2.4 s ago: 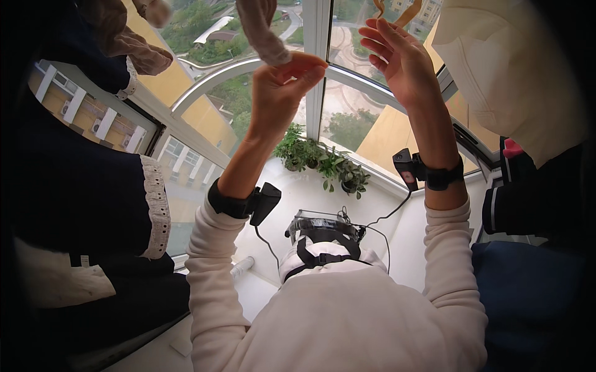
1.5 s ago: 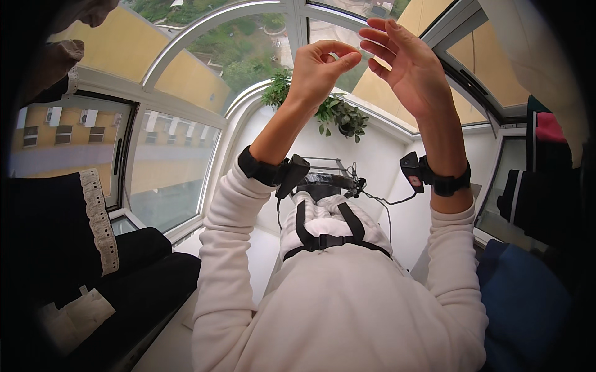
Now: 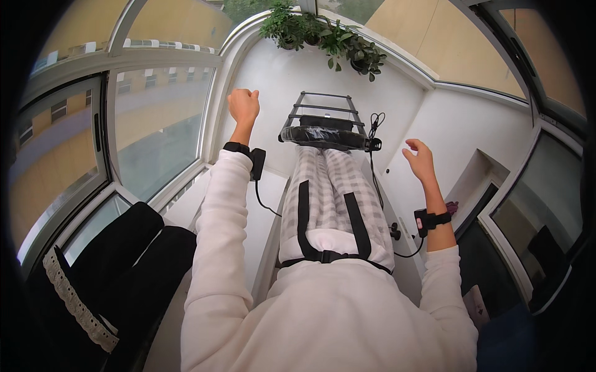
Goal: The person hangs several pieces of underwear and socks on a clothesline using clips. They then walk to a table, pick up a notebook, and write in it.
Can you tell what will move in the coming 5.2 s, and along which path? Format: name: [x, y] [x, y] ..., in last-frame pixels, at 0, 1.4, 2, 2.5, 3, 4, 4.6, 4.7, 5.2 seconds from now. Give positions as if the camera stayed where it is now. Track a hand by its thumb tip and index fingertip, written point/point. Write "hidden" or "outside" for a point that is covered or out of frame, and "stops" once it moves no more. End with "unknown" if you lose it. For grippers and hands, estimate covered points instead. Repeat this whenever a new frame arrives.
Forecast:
black folding stepladder: [326, 123] [326, 123] [328, 126] [324, 126] [322, 128] [320, 140] [308, 166] [304, 169] [257, 173]
left hand: [256, 107]/[248, 88] [307, 124]/[308, 120] [312, 125]/[311, 119] [316, 125]/[315, 122] [294, 125]/[295, 134] [297, 130]/[288, 122] [288, 161]/[280, 156] [281, 164]/[274, 162] [219, 193]/[219, 195]
right hand: [404, 151]/[408, 142] [376, 136]/[375, 137] [383, 185]/[382, 175] [363, 127]/[360, 132] [368, 131]/[364, 143] [376, 123]/[370, 125] [358, 158]/[364, 154] [349, 158]/[355, 154] [238, 153]/[235, 147]

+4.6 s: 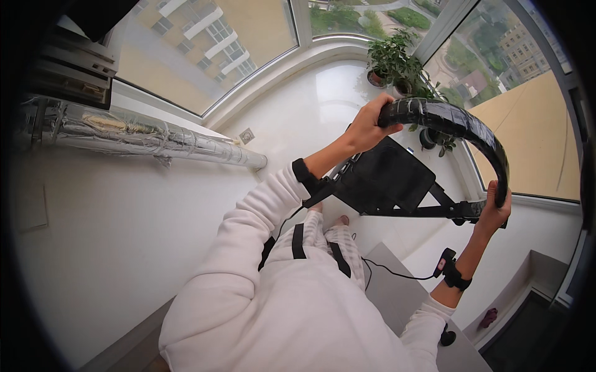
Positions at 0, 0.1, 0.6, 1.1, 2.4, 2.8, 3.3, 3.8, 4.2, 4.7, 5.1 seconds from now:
black folding stepladder: [386, 175] [382, 175] [317, 120] [281, 99] [348, 127] [348, 127] [348, 127] hidden hidden hidden hidden
purple cloth: [488, 318] [488, 318] [488, 318] [488, 318] [502, 311] [509, 307] [476, 294] outside outside outside outside
white door with black handle: [400, 298] [400, 298] [400, 298] [400, 298] [400, 298] [400, 298] [400, 298] outside outside [438, 359] [447, 296]
left hand: [401, 124]/[394, 107] [390, 119]/[381, 106] [237, 85]/[231, 93] [194, 84]/[190, 85] [372, 95]/[373, 90] [429, 133]/[432, 132] [481, 208]/[482, 210] [436, 319]/[448, 334] [457, 308]/[464, 299] [438, 314]/[445, 305] [393, 259]/[396, 251]
right hand: [494, 179]/[495, 180] [489, 170]/[493, 171] [365, 29]/[370, 20] [260, 13]/[268, 4] [500, 308]/[496, 321] [508, 312]/[504, 313] [477, 314]/[477, 308] outside outside outside outside

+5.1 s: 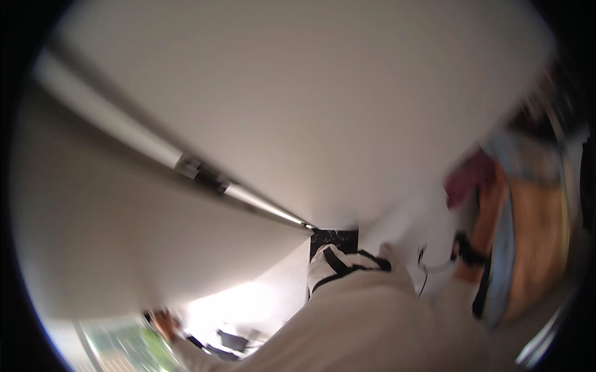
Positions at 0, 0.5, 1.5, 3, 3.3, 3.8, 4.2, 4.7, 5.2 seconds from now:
purple cloth: [469, 177] [440, 160] [472, 162] [482, 69] [487, 55] [492, 58] [493, 52] [501, 46] [504, 46]
white door with black handle: [149, 242] [200, 290] [230, 279] hidden hidden hidden hidden hidden hidden
left hand: [168, 309]/[164, 313] [225, 358]/[227, 364] [268, 352]/[262, 359] [453, 98]/[451, 92] [458, 69]/[460, 71] [482, 65]/[484, 66] [487, 54]/[490, 57] [490, 48]/[491, 49] [494, 48]/[494, 48]
right hand: [497, 167]/[492, 159] [453, 126]/[449, 124] [481, 136]/[480, 136] [467, 80]/[466, 80] [474, 67]/[473, 67] [494, 68]/[493, 68] [502, 71]/[502, 72] [527, 94]/[526, 95] [533, 97]/[531, 95]

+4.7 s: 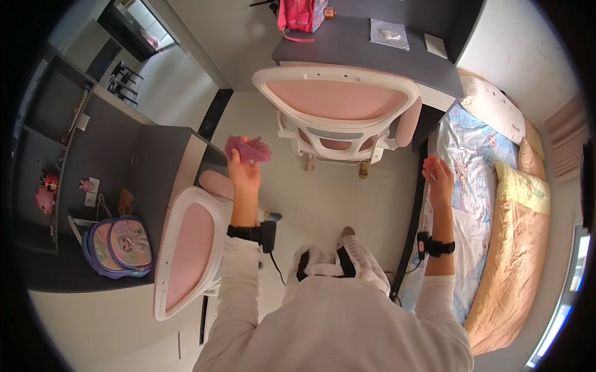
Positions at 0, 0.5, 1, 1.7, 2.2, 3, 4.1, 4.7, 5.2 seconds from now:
purple cloth: [248, 150] [239, 97] [269, 84] [310, 86] [361, 89] [253, 69] [179, 98] [182, 65] [155, 70]
pink and white desk chair: [337, 116] [338, 113] [338, 116] [367, 131] [398, 139] [405, 160] hidden hidden hidden
left hand: [232, 148]/[237, 140] [234, 94]/[236, 91] [263, 79]/[267, 77] [306, 79]/[311, 79] [360, 85]/[363, 84] [246, 64]/[246, 62] [176, 96]/[176, 97] [180, 64]/[182, 64] [153, 69]/[155, 69]
right hand: [436, 160]/[430, 158] [427, 105]/[416, 98] [430, 106]/[419, 115] [465, 132]/[458, 140] [490, 149]/[484, 158] [416, 179]/[412, 185] [224, 70]/[223, 72] [184, 57]/[184, 63] [155, 65]/[156, 69]

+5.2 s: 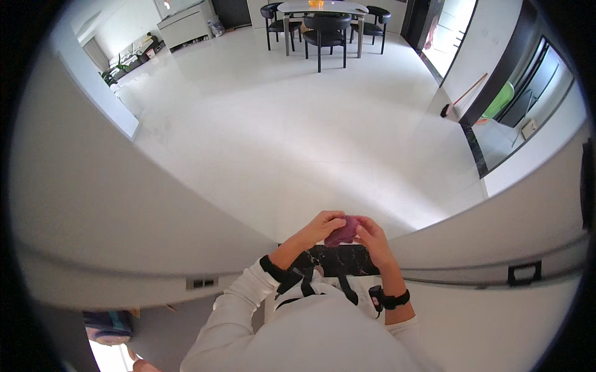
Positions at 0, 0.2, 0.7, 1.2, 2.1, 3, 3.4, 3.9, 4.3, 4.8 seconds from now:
purple cloth: [343, 231] [346, 183] [309, 84] [276, 48] [245, 23] [234, 13] [238, 10] [245, 9] [258, 6] [284, 10]
left hand: [344, 222]/[348, 226] [349, 173]/[351, 179] [304, 84]/[306, 87] [269, 51]/[271, 52] [244, 27]/[243, 27] [228, 16]/[230, 16] [233, 10]/[236, 10] [242, 9]/[245, 9] [253, 7]/[257, 6] [280, 8]/[282, 9]
right hand: [358, 227]/[353, 220] [356, 178]/[352, 174] [314, 79]/[313, 83] [278, 40]/[278, 44] [244, 17]/[244, 20] [237, 10]/[237, 12] [242, 9]/[242, 11] [247, 9]/[248, 12] [260, 5]/[260, 8] [288, 7]/[289, 9]

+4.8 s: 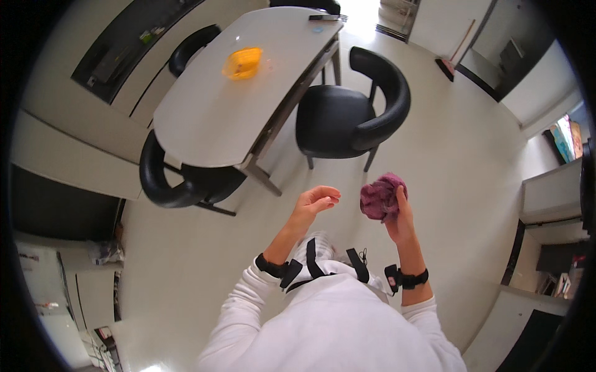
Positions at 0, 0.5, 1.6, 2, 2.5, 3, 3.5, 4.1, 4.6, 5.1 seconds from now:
purple cloth: [382, 197] [464, 127] [444, 14] outside outside outside outside outside [195, 5] [196, 3]
left hand: [328, 199]/[336, 194] [416, 125]/[420, 124] [416, 19]/[417, 19] outside outside outside outside outside [222, 8]/[222, 10] [221, 5]/[220, 6]
right hand: [401, 185]/[385, 178] [472, 128]/[464, 123] [445, 16]/[441, 16] outside outside outside outside outside [197, 8]/[196, 6] [202, 7]/[198, 6]

